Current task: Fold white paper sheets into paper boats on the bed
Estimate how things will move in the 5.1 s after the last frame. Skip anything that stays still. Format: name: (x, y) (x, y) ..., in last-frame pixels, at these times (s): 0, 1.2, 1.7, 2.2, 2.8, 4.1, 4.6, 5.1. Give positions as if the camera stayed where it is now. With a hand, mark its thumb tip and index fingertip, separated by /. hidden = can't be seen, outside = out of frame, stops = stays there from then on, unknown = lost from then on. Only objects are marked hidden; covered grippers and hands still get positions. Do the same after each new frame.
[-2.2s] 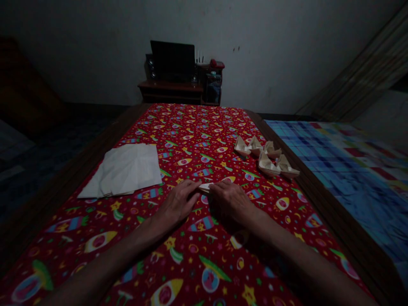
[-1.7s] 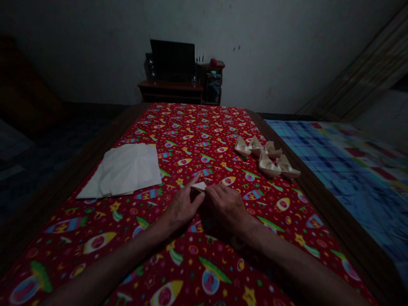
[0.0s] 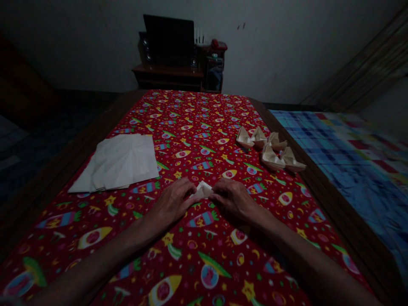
left hand: (198, 197)/(195, 195) (193, 191)/(188, 196) (195, 192)/(193, 185) (193, 205)/(207, 193) (184, 206)/(199, 195) (202, 197)/(201, 186) (202, 196)/(204, 179) (203, 190)/(206, 184)
right hand: (212, 195)/(213, 195) (211, 190)/(216, 193) (212, 190)/(217, 194) (214, 190)/(218, 191) (227, 211)/(214, 194) (212, 197)/(207, 195) (213, 197)/(204, 190) (212, 192)/(205, 188)

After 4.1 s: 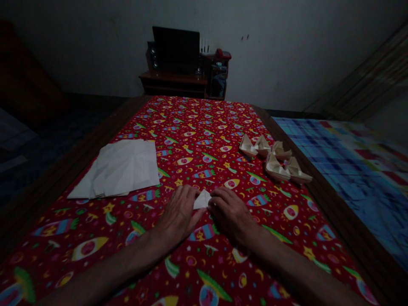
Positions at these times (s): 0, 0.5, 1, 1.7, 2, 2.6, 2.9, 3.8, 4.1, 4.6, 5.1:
left hand: (203, 207)/(202, 196) (202, 206)/(205, 188) (204, 201)/(207, 194) (206, 201)/(208, 197) (209, 203)/(208, 190) (201, 205)/(209, 180) (205, 205)/(213, 187) (200, 211)/(211, 204) (199, 211)/(211, 205) (200, 209)/(209, 204) (199, 207)/(212, 198)
right hand: (213, 208)/(207, 205) (214, 208)/(205, 200) (213, 203)/(206, 199) (214, 204)/(205, 198) (214, 202)/(212, 203) (212, 208)/(212, 212) (211, 206)/(212, 204) (219, 211)/(211, 203) (215, 206)/(211, 197) (217, 202)/(212, 200) (217, 203)/(211, 201)

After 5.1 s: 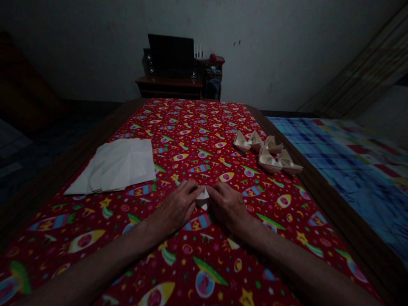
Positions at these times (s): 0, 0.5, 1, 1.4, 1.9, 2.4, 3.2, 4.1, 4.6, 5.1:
left hand: (196, 199)/(208, 191) (196, 201)/(207, 195) (197, 201)/(205, 199) (196, 201)/(209, 192) (196, 203)/(206, 192) (187, 211)/(205, 204) (177, 215)/(201, 201) (184, 203)/(197, 198) (200, 192)/(201, 193) (201, 191)/(202, 194)
right hand: (213, 196)/(208, 194) (214, 199)/(207, 196) (213, 203)/(205, 198) (214, 202)/(205, 198) (214, 207)/(207, 202) (215, 207)/(208, 204) (208, 217)/(198, 198) (209, 209)/(201, 200) (208, 201)/(206, 188) (209, 194)/(208, 199)

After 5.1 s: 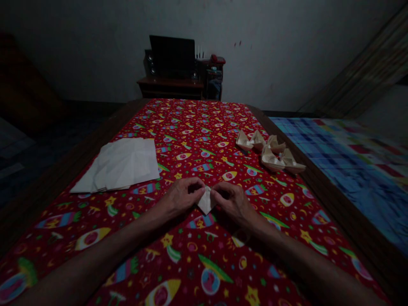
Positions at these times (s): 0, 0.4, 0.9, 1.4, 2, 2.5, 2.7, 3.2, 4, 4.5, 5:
folded white paper boat: (206, 201) (207, 203) (208, 206) (209, 207) (208, 201) (209, 189) (208, 188) (212, 192) (208, 194) stops
left hand: (205, 190)/(206, 193) (204, 192)/(205, 195) (207, 195)/(209, 197) (207, 196)/(207, 198) (200, 191)/(200, 194) (192, 180)/(191, 181) (188, 182)/(187, 183) (200, 185)/(204, 166) (195, 188)/(198, 189) (190, 187)/(195, 183) (195, 207)/(220, 195)
right hand: (213, 193)/(212, 197) (214, 195)/(212, 198) (212, 196)/(211, 197) (212, 196)/(211, 198) (219, 194)/(217, 194) (228, 184)/(229, 185) (230, 184)/(231, 186) (227, 190)/(227, 193) (225, 194)/(223, 200) (224, 192)/(225, 196) (222, 191)/(225, 196)

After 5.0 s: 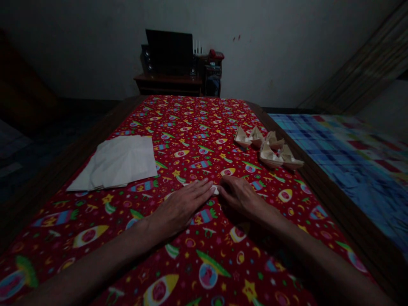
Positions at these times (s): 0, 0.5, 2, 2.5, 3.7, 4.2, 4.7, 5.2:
left hand: (193, 204)/(217, 192) (189, 209)/(212, 194) (199, 205)/(214, 193) (197, 199)/(208, 191) (201, 201)/(205, 197) (193, 194)/(193, 196) (191, 180)/(192, 178) (190, 185)/(190, 185)
right hand: (220, 188)/(223, 193) (220, 190)/(216, 188) (217, 201)/(210, 194) (219, 195)/(213, 190) (215, 198)/(210, 196) (217, 194)/(212, 194) (225, 193)/(215, 187) (228, 185)/(221, 169)

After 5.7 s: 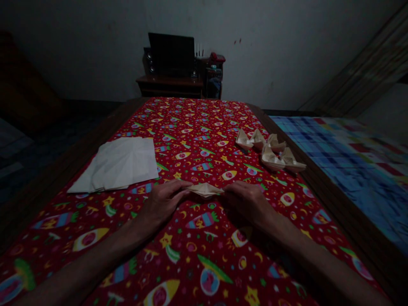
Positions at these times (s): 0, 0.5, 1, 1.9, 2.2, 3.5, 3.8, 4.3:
left hand: (190, 191)/(193, 188) (194, 194)/(199, 190) (200, 190)/(200, 184) (204, 197)/(203, 191) (204, 197)/(202, 192) (204, 196)/(208, 193) (206, 195)/(206, 203) (203, 196)/(208, 195)
right hand: (226, 195)/(224, 198) (217, 198)/(215, 190) (221, 187)/(216, 189) (221, 194)/(214, 189) (220, 196)/(211, 193) (219, 196)/(207, 193) (213, 202)/(205, 208) (217, 192)/(213, 204)

